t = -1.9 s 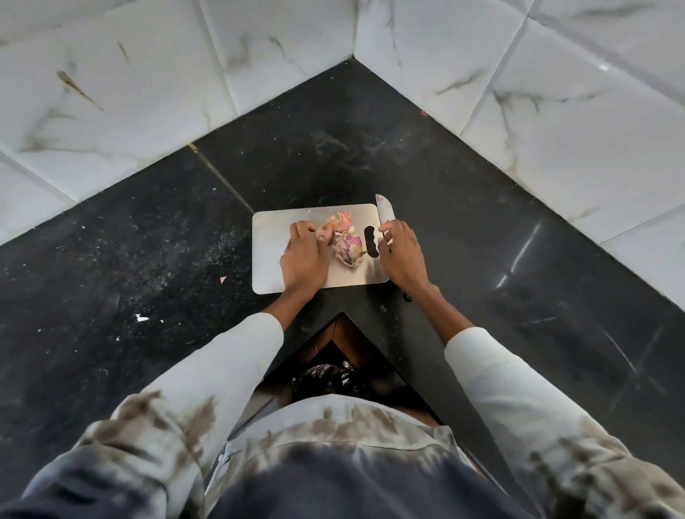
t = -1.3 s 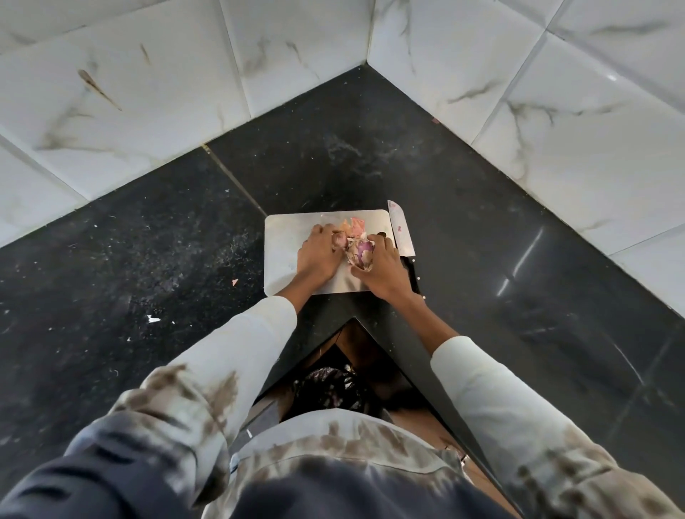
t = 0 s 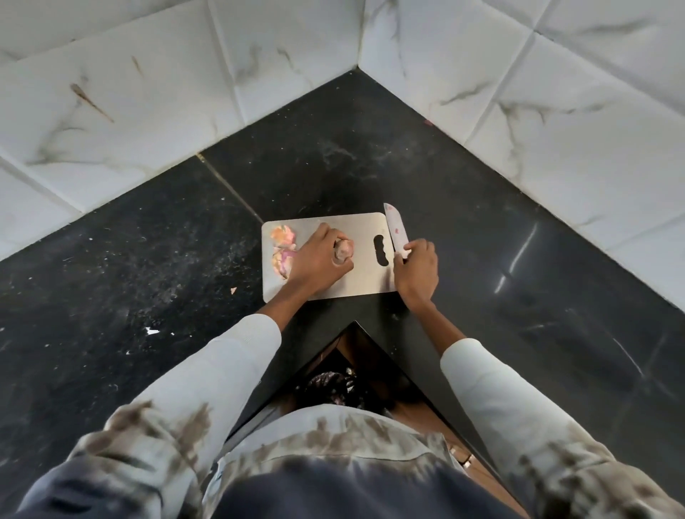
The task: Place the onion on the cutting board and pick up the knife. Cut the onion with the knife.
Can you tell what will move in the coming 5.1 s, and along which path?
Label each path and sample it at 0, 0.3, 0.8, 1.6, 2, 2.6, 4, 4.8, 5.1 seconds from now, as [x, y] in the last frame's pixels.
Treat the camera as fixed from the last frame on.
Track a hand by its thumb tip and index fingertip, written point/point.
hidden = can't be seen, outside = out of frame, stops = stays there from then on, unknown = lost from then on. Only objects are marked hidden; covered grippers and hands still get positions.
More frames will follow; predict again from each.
kitchen knife with black handle: [404, 249] [408, 253] [395, 248] [369, 256] [369, 257] [362, 254] [362, 244] [351, 245] [352, 248]
small pale pink onion: [342, 249] [353, 261] [348, 255] [342, 252] stops
left hand: [353, 260]/[342, 237] [360, 274]/[352, 254] [354, 262]/[347, 241] [349, 258]/[340, 244] [346, 255]/[339, 242] [341, 254]/[338, 242] [336, 255]/[335, 246] [330, 257]/[334, 245] [331, 256]/[336, 245]
right hand: [398, 253]/[405, 250] [405, 271]/[420, 267] [393, 268]/[396, 262] [373, 272]/[372, 267] [371, 275]/[369, 265] [365, 275]/[365, 269] [368, 263]/[367, 261] [354, 272]/[354, 265] [356, 271]/[358, 270]

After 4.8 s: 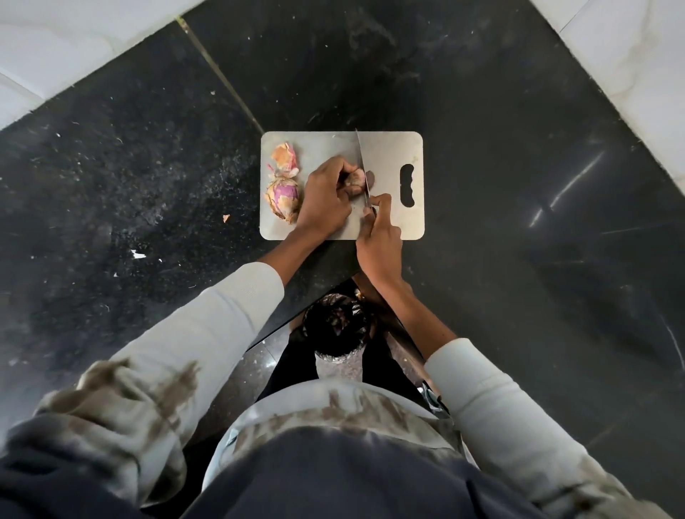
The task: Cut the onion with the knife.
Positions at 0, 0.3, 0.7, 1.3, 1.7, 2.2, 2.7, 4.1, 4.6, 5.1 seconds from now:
kitchen knife with black handle: [367, 190] [368, 192] [367, 194] [366, 202] [386, 201] [389, 193] [387, 208] [381, 222] [381, 229] [380, 228]
left hand: [343, 191]/[349, 176] [344, 191]/[352, 176] [349, 189]/[353, 177] [352, 190]/[353, 176] [359, 183]/[350, 167] [352, 165]/[355, 171] [364, 189]/[358, 167] stops
right hand: [369, 215]/[371, 206] [373, 215]/[375, 212] [370, 219]/[373, 196] [366, 225]/[372, 212] [392, 216]/[393, 207] [394, 210]/[397, 196] [391, 228]/[396, 217] [383, 252]/[387, 225] [385, 266]/[390, 234] [385, 254]/[388, 223]

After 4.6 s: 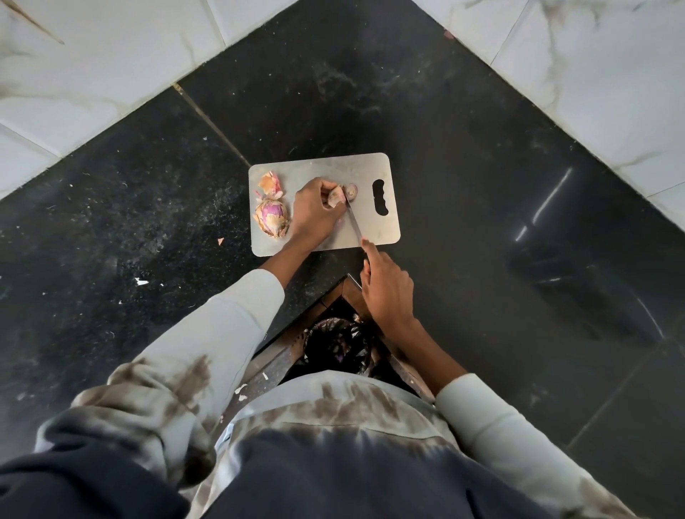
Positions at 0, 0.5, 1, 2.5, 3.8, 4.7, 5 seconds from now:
kitchen knife with black handle: [360, 233] [358, 232] [376, 198] [356, 176] [353, 204] [344, 204] [342, 204]
left hand: [344, 199]/[336, 190] [345, 199]/[336, 191] [348, 189]/[346, 189] [333, 185]/[338, 189] [332, 203]/[331, 188] [327, 202]/[327, 192] [326, 200]/[327, 192]
right hand: [367, 267]/[368, 237] [366, 256]/[365, 227] [372, 209]/[375, 212] [335, 201]/[356, 188] [362, 221]/[361, 204] [350, 222]/[351, 214] [351, 222]/[351, 214]

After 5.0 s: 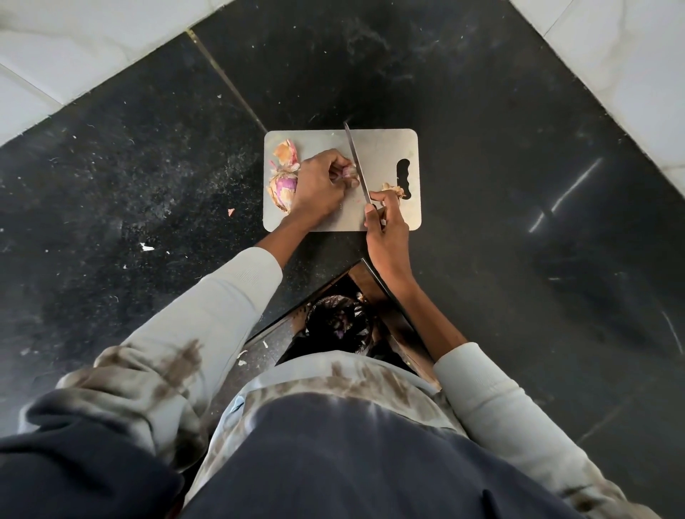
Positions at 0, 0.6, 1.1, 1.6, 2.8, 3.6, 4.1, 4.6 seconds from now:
kitchen knife with black handle: [364, 185] [359, 181] [360, 177] [362, 194] [445, 188] [438, 186] stops
small pale onion tip: hidden hidden hidden hidden [363, 177] [378, 169] [389, 180] [407, 178]
left hand: [346, 178]/[348, 170] [342, 180]/[347, 172] [342, 180]/[346, 176] [342, 181]/[346, 171] [351, 181]/[349, 168] [364, 180]/[356, 165] [355, 187]/[347, 168] [364, 183]/[361, 156]
right hand: [371, 206]/[372, 196] [368, 205]/[372, 191] [368, 202]/[369, 192] [370, 218]/[370, 208] [434, 199]/[451, 190] [379, 171]/[376, 171] [398, 171]/[395, 170] [420, 181]/[409, 176]

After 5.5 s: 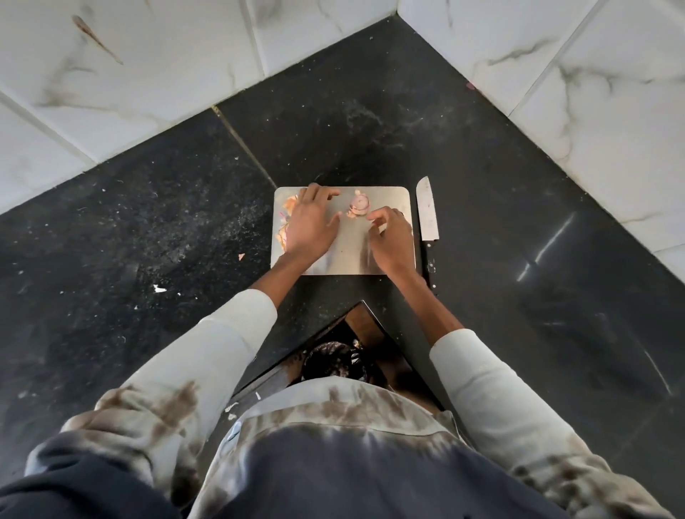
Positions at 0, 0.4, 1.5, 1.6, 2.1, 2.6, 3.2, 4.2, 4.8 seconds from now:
kitchen knife with black handle: [430, 235] [430, 235] [430, 235] [430, 235] [432, 239] [387, 236] [352, 243] [345, 239] [345, 235]
large purple onion with papery skin: [286, 237] [297, 237] [343, 230] [344, 230] [344, 231] [344, 231] [335, 230] stops
left hand: [338, 210]/[333, 191] [275, 221]/[275, 228] [338, 242]/[339, 214] [341, 242]/[340, 214] [342, 245]/[343, 215] [343, 245]/[338, 216] [329, 246]/[328, 219] [333, 242]/[333, 217] [332, 241]/[333, 218]
right hand: [376, 226]/[372, 217] [300, 256]/[316, 236] [385, 227]/[392, 211] [418, 230]/[429, 221] [425, 255]/[438, 250] [389, 244]/[391, 248] [362, 260]/[362, 246] [355, 258]/[356, 246] [353, 258]/[358, 249]

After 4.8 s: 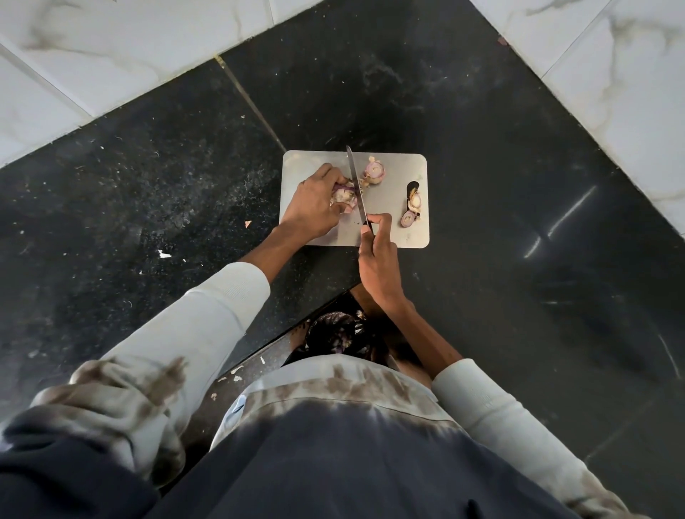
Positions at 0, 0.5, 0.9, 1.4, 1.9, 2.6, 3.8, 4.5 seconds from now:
kitchen knife with black handle: [361, 204] [358, 206] [359, 206] [361, 214] [359, 212] [359, 212] [379, 177] [356, 188]
left hand: [343, 210]/[344, 186] [347, 213]/[343, 190] [345, 211]/[342, 191] [342, 209]/[343, 190] [343, 212]/[344, 189] [346, 214]/[344, 191] [333, 189]/[330, 185] [329, 194]/[332, 201]
right hand: [365, 229]/[370, 219] [363, 234]/[365, 223] [361, 231]/[363, 221] [367, 237]/[369, 232] [360, 231]/[366, 228] [356, 230]/[363, 215] [376, 190]/[387, 183] [335, 207]/[356, 185]

